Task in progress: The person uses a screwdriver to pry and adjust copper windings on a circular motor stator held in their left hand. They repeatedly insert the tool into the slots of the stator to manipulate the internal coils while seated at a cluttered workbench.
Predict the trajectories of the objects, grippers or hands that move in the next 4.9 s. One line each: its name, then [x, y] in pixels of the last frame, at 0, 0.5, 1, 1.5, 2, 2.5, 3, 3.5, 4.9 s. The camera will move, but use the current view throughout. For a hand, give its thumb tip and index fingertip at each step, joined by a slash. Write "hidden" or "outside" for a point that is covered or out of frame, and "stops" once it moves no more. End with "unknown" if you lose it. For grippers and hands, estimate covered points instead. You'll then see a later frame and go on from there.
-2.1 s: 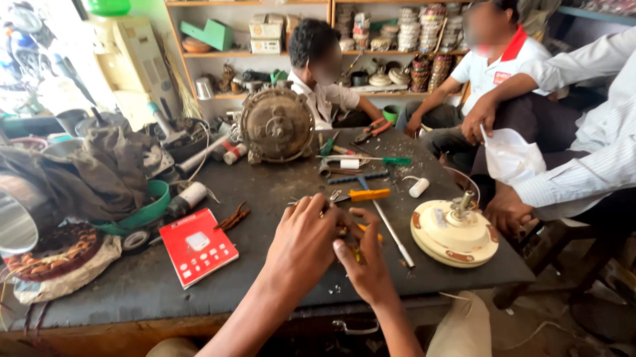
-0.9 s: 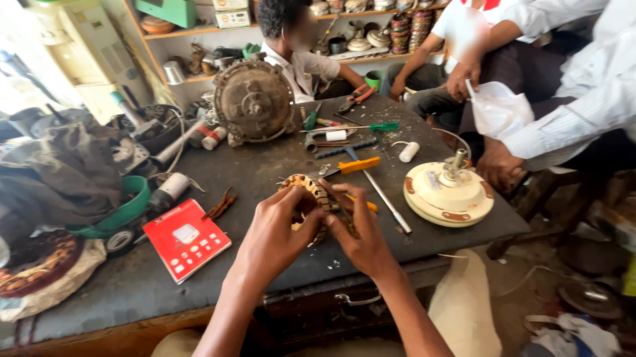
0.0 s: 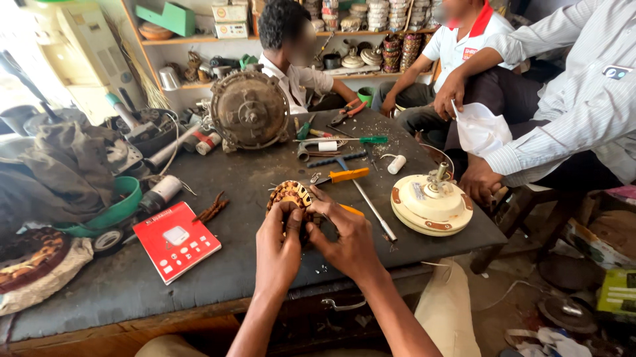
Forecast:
small copper-wound fan stator: [294, 204] [293, 215] [302, 215] [296, 218] [300, 217] [296, 212] [299, 216] stops
left hand: [297, 211]/[297, 212] [287, 236]/[304, 207] [298, 230]/[301, 214] [307, 213]/[304, 219] [290, 224]/[308, 199] [300, 207]/[301, 224] [292, 230]/[310, 202] [299, 214]/[297, 226] [292, 234]/[293, 205]

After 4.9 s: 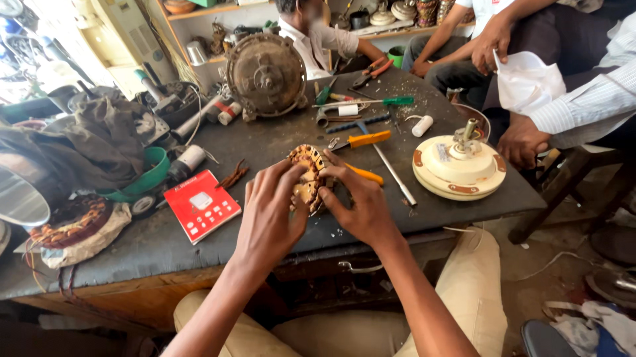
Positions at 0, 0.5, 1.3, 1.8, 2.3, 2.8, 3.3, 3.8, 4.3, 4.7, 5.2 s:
small copper-wound fan stator: [308, 179] [307, 179] [305, 167] stops
yellow-handled screwdriver: hidden hidden [350, 169] [359, 189] [348, 189] [343, 191] [334, 189] [339, 190] [333, 190] stops
left hand: [300, 196]/[299, 167] [296, 180]/[304, 185] [331, 178]/[302, 157] [333, 187]/[312, 168] [331, 187]/[314, 170] [328, 187]/[313, 169] [324, 185]/[309, 164] [325, 186]/[311, 166] stops
right hand: [322, 192]/[324, 171] [324, 191]/[326, 169] [351, 177]/[344, 172] [347, 184]/[347, 174] [336, 187]/[335, 172] [332, 191]/[331, 175] [325, 188]/[325, 171] stops

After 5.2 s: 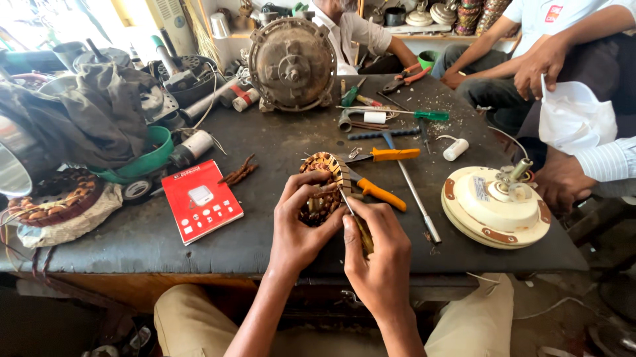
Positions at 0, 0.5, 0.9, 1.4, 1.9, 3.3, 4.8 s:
left hand: [343, 209]/[333, 191] [345, 209]/[334, 190] [344, 211]/[334, 190] [344, 210]/[333, 189] [341, 210]/[332, 190] [327, 208]/[320, 186] [328, 208]/[319, 194]
right hand: [349, 219]/[350, 199] [354, 217]/[353, 200] [349, 220]/[348, 200] [350, 218]/[349, 198] [348, 220]/[353, 205] [340, 215]/[343, 199] [336, 211]/[339, 203]

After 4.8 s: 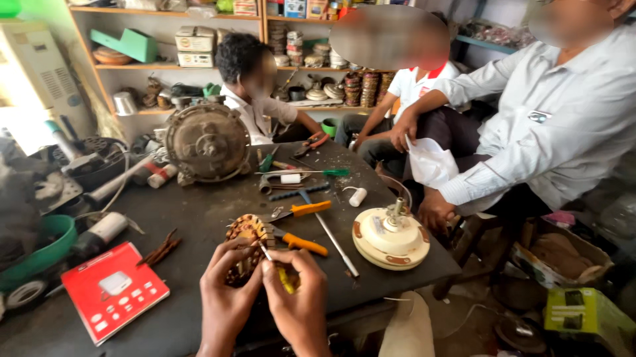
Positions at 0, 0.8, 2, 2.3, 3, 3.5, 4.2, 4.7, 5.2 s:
yellow-handled screwdriver: [279, 270] [277, 271] [278, 265] [276, 266] [278, 270] [275, 270] [281, 270] [268, 276] [299, 267]
right hand: [269, 264]/[271, 255] [269, 265]/[267, 254] [275, 254]/[278, 253] [266, 262]/[273, 259] [268, 270]/[272, 263] [265, 268]/[271, 260] [272, 268]/[276, 259] [261, 273]/[263, 263] [286, 262]/[287, 249]

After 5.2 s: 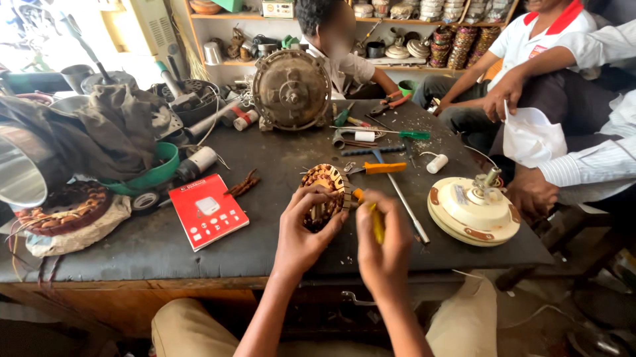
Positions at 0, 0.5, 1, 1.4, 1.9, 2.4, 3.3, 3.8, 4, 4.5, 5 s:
small copper-wound fan stator: [325, 195] [333, 196] [344, 193] [340, 197] [338, 194] [338, 197] [341, 192] [337, 196] stops
yellow-handled screwdriver: [376, 220] [369, 205] [371, 205] [371, 205] [365, 204] [366, 202] [363, 201] [364, 203] [365, 202] [360, 201] [359, 202]
left hand: [342, 217]/[331, 201] [345, 209]/[331, 192] [358, 201]/[354, 185] [345, 189]/[342, 185] [339, 195]/[340, 188] [328, 189]/[330, 192] [347, 193]/[346, 183] [332, 192]/[330, 181] [343, 191]/[338, 178] [333, 187]/[330, 182] [321, 199]/[312, 179]
right hand: [364, 212]/[366, 201] [354, 204]/[346, 179] [354, 208]/[350, 181] [352, 205]/[349, 181] [350, 204]/[350, 188] [348, 201]/[348, 184] [347, 196]/[349, 179] stops

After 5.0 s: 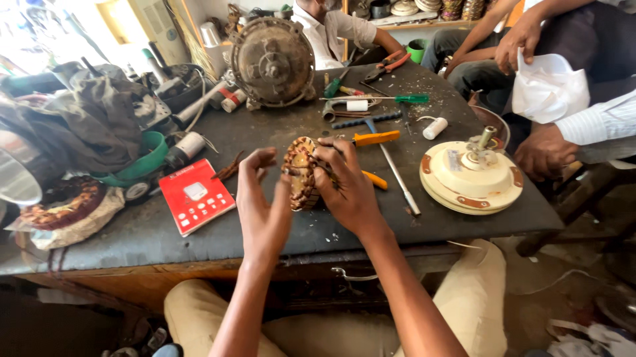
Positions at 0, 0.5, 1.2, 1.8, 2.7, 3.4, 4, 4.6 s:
small copper-wound fan stator: [302, 174] [303, 174] [298, 175] [300, 172] [301, 172] [299, 172] [316, 173] [308, 171]
yellow-handled screwdriver: [331, 177] [333, 177] [331, 178] [331, 179] [331, 177] [339, 179] [342, 181] [345, 181]
left hand: [286, 176]/[275, 156] [296, 175]/[299, 167] [277, 191]/[276, 169] [298, 166]/[304, 179] [299, 171]/[294, 173] [289, 180]/[283, 156] [315, 167]/[309, 160] [310, 159]/[303, 157]
right hand: [317, 172]/[319, 152] [320, 171]/[321, 151] [318, 173]/[319, 154] [317, 173]/[318, 153] [317, 174]/[317, 155] [319, 172]/[332, 141] [327, 186]/[333, 142] [328, 185]/[333, 142]

